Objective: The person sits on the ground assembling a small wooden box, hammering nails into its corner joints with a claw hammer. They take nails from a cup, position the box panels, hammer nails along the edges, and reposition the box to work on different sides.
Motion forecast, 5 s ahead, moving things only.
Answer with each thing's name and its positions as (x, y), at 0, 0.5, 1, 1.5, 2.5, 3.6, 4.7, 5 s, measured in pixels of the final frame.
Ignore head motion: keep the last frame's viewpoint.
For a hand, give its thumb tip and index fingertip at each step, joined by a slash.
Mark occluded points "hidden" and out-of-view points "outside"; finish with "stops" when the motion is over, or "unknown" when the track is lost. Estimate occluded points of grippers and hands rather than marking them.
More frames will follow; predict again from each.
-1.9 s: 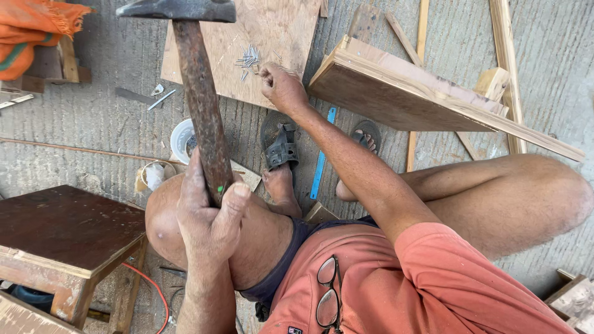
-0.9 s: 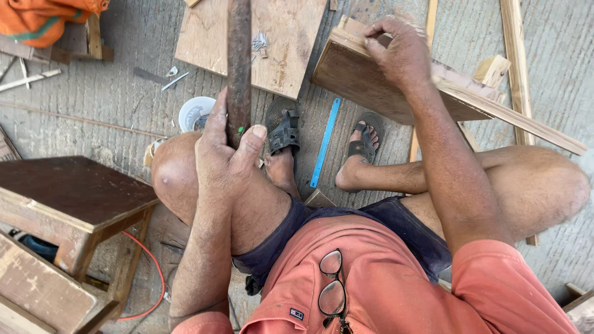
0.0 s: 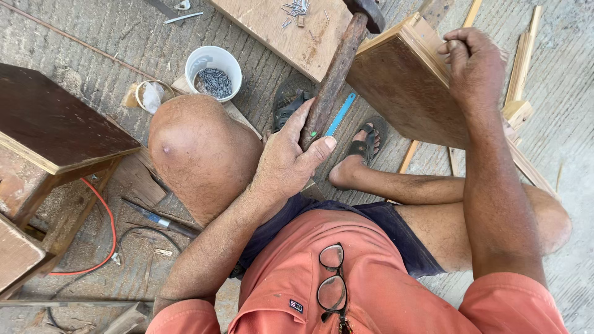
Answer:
wooden-handled hammer: (338, 67) (344, 60) (352, 61) (327, 70) (337, 70) (334, 68) (381, 58) (395, 62)
wooden box with legs and trim strip: (422, 91) (418, 92) (426, 90) (428, 92) (425, 93) (422, 89) (433, 103) (433, 103)
small steel nail: hidden hidden hidden hidden hidden (421, 39) (397, 30) (396, 34)
left hand: (335, 139)/(315, 94) (338, 101)/(340, 87) (342, 99)/(344, 90) (326, 107)/(327, 99) (335, 111)/(334, 102) (335, 114)/(330, 94) (353, 124)/(346, 86) (359, 125)/(355, 79)
right hand: (455, 42)/(447, 38) (440, 32)/(437, 30) (431, 30)/(431, 29) (439, 40)/(436, 30) (438, 44)/(433, 44) (420, 43)/(425, 40) (392, 40)/(402, 22) (394, 40)/(409, 10)

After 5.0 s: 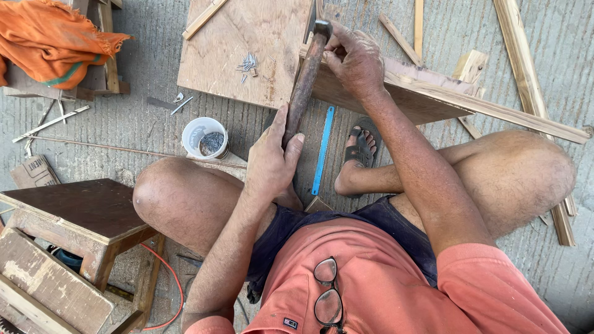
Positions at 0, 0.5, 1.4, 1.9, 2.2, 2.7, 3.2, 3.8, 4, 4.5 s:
wooden-handled hammer: (306, 76) (299, 75) (297, 72) (286, 71) (302, 80) (304, 75) (264, 71) (271, 76) (275, 98) (294, 91)
wooden box with legs and trim strip: (390, 90) (390, 90) (386, 87) (382, 86) (383, 86) (386, 87) (383, 86) (377, 80) (367, 83) (372, 82)
left hand: (300, 137)/(281, 102) (293, 134)/(275, 101) (290, 126)/(273, 94) (282, 137)/(261, 106) (291, 128)/(275, 92) (293, 135)/(278, 103) (274, 129)/(255, 97) (279, 126)/(269, 110) (292, 115)/(297, 116) (290, 128)/(295, 113)
right hand: (327, 54)/(324, 26) (328, 55)/(331, 19) (342, 50)/(351, 23) (365, 84)/(364, 59) (364, 86)/(363, 64) (362, 89)/(363, 69) (362, 88)/(361, 68) (368, 83)/(369, 56) (368, 83)/(375, 44) (370, 80)/(381, 34)

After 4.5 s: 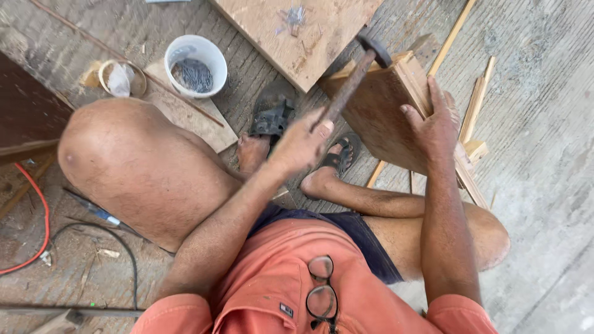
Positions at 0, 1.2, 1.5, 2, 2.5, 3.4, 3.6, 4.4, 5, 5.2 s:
wooden-handled hammer: (349, 87) (296, 71) (295, 73) (295, 74) (292, 80) (290, 76) (290, 69) (287, 68) (291, 76) (291, 76)
wooden box with legs and trim strip: (394, 113) (396, 133) (390, 134) (382, 134) (385, 141) (392, 150) (408, 144) (412, 118) stops
left hand: (328, 123)/(330, 106) (303, 111)/(290, 93) (302, 114)/(285, 96) (302, 114)/(284, 93) (299, 115)/(284, 99) (297, 108)/(279, 90) (296, 106)/(283, 95) (291, 106)/(279, 88) (273, 17)/(271, 13) (263, 15)/(261, 17)
right hand: (399, 113)/(430, 81) (420, 180)/(451, 169) (413, 180)/(448, 170) (412, 181)/(445, 172) (420, 184)/(434, 182) (407, 181)/(429, 168) (396, 157)/(415, 131) (385, 91)/(418, 59) (424, 137)/(445, 118) (422, 148)/(444, 128)

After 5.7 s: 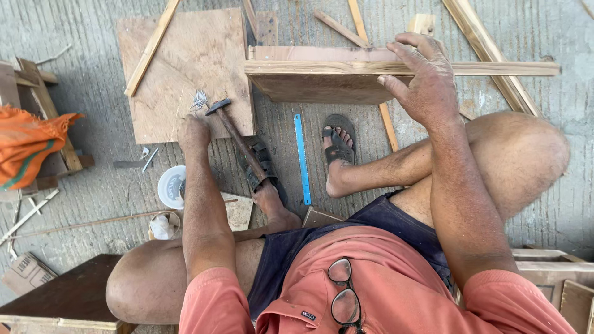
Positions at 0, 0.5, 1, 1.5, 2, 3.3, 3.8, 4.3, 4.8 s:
wooden-handled hammer: (235, 135) (235, 135) (235, 135) (235, 135) (235, 135) (232, 131) (229, 115) (316, 101) (338, 98)
wooden box with legs and trim strip: (334, 74) (352, 70) (337, 72) stops
small steel nail: hidden hidden hidden (318, 112) (325, 122) (358, 60) (354, 61) stops
left hand: (199, 115)/(192, 121) (193, 103)/(191, 102) (186, 101)/(186, 102) (312, 115)/(313, 110) (326, 123)/(314, 120) (253, 148)/(214, 143) (264, 148)/(233, 141) (320, 159)/(301, 131) (337, 158)/(313, 121)
right hand: (379, 84)/(388, 48) (426, 72)/(429, 46) (413, 72)/(417, 51) (325, 115)/(323, 98) (333, 121)/(331, 110) (360, 64)/(360, 58) (357, 63)/(356, 47) (355, 67)/(357, 43) (353, 69)/(358, 40)

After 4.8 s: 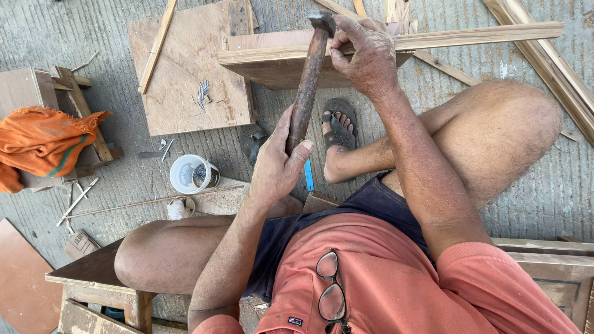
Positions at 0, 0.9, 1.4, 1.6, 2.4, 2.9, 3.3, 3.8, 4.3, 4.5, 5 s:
wooden-handled hammer: (308, 82) (292, 88) (294, 88) (294, 89) (290, 77) (270, 90) (273, 87) (306, 91) (269, 88) (292, 82) (277, 97)
left hand: (310, 143)/(288, 106) (298, 138)/(279, 106) (300, 137)/(279, 106) (299, 142)/(279, 111) (287, 151)/(267, 111) (283, 150)/(256, 107) (287, 139)/(271, 101) (293, 146)/(280, 116) (276, 142)/(247, 109) (282, 139)/(270, 111) (281, 138)/(257, 108)
right hand: (336, 50)/(333, 20) (349, 63)/(352, 37) (352, 62)/(354, 43) (353, 63)/(354, 44) (350, 65)/(352, 48) stops

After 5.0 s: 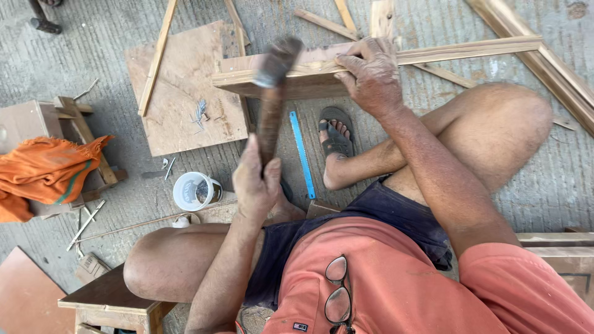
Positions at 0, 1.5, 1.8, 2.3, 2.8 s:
wooden-handled hammer: (270, 113) (232, 140) stops
wooden box with legs and trim strip: (306, 72) (313, 71) (310, 72) (295, 77) (295, 77)
left hand: (278, 152)/(252, 125) (204, 112)/(192, 111) (205, 113)/(198, 119) (202, 66)/(198, 62) (400, 14)/(392, 18)
right hand: (337, 76)/(340, 61) (427, 67)/(424, 41) (440, 71)/(441, 49) (440, 20)/outside (401, 24)/(403, 4)

